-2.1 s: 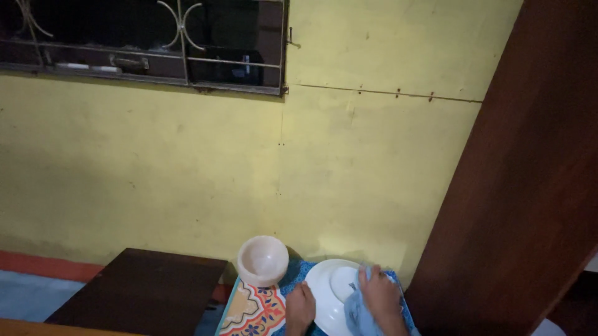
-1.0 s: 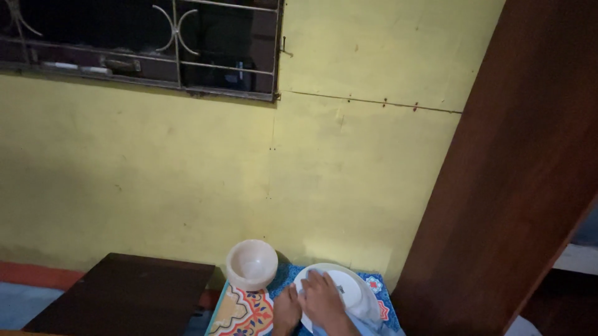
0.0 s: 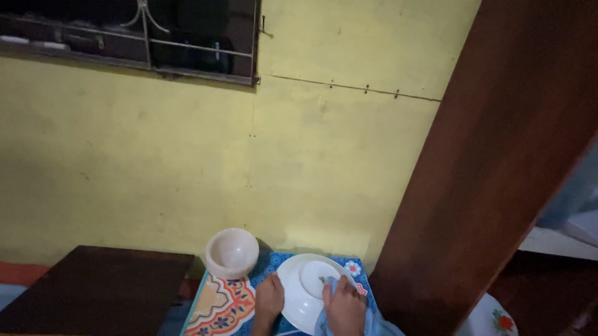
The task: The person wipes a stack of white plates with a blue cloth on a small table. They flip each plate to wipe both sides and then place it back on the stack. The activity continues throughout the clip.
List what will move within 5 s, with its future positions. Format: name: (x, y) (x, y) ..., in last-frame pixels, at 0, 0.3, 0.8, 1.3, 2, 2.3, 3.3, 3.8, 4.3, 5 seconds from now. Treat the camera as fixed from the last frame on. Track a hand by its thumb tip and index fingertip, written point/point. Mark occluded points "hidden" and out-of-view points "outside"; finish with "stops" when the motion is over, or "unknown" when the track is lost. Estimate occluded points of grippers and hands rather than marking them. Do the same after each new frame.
white plate with red and black pattern: (314, 292) (315, 293) (334, 260) (318, 284) (309, 287) stops
light blue cloth: (350, 317) (350, 319) (353, 311) (365, 304) (371, 320) (372, 315) (372, 330) (341, 308) (351, 312) (349, 260)
left hand: (275, 276)/(276, 284) (283, 275)/(276, 286) (326, 256)/(325, 246) (336, 318)/(345, 303) (280, 264)/(267, 254) (281, 261)/(267, 249) (274, 261)/(279, 262) (274, 260)/(286, 265) (269, 260)/(276, 265) (274, 261)/(280, 267)
right hand: (329, 284)/(345, 282) (313, 301)/(319, 291) (380, 285)/(382, 287) (374, 285)/(381, 280) (344, 284)/(350, 280) (347, 282)/(353, 276) (308, 326)/(299, 315) (328, 276)/(328, 271) (292, 313)/(284, 300) (367, 232)/(361, 248)

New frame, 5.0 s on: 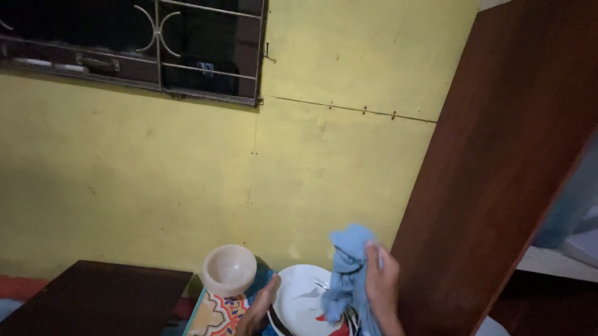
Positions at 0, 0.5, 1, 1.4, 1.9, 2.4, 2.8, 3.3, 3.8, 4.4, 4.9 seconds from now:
light blue cloth: (349, 275) outside outside (379, 328) (358, 319) (381, 327) (384, 329) (380, 288) (364, 320) (368, 328) (363, 318)
right hand: (366, 248)/(360, 264) (315, 296)/(327, 288) (298, 333)/(301, 322) (341, 300)/(345, 289) (293, 300)/(289, 286) (334, 332)/(329, 319) (338, 323)/(340, 309) (398, 234)/(388, 233) (308, 286)/(309, 271) (325, 335)/(319, 327) (306, 299)/(302, 287)

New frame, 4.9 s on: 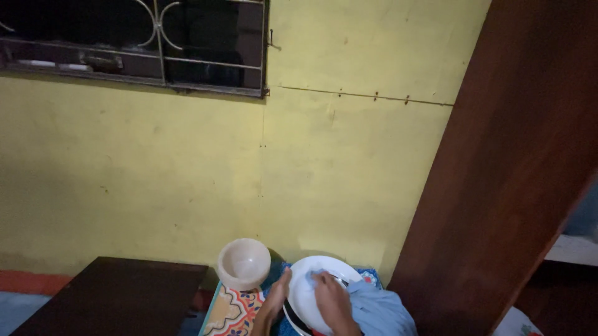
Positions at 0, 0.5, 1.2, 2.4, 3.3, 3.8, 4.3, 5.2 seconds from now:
light blue cloth: (377, 308) (378, 316) (381, 323) (398, 317) (373, 317) (387, 316) stops
right hand: (318, 290)/(314, 278) (310, 324)/(317, 319) (315, 317)/(329, 314) (353, 296)/(353, 278) outside/(306, 334) (341, 330)/(330, 313) (347, 307)/(343, 288) (334, 320)/(334, 308)

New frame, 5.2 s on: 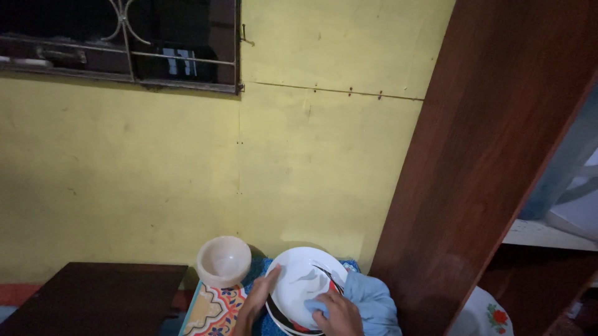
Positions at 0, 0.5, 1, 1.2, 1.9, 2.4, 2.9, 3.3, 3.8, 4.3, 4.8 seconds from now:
light blue cloth: (368, 302) (364, 303) (367, 304) (364, 303) (366, 301) (369, 300) (367, 301) (350, 291) (361, 300) (365, 298) (356, 299)
right hand: (318, 313)/(318, 300) (311, 325)/(310, 313) (319, 308)/(320, 292) (314, 320)/(310, 311) (314, 314)/(315, 302) (315, 299)/(322, 295) (311, 312)/(314, 302) (290, 275)/(293, 263) (305, 315)/(310, 310) (312, 271)/(318, 264) (300, 327)/(295, 309)

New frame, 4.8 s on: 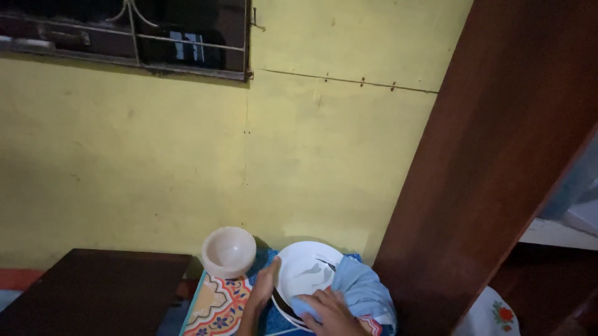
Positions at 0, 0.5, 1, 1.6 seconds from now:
light blue cloth: (360, 291) (374, 285) (363, 289) (375, 291)
right hand: (305, 317)/(300, 300) (343, 265)/(352, 259) (309, 270)/(317, 259) (332, 279)/(343, 262)

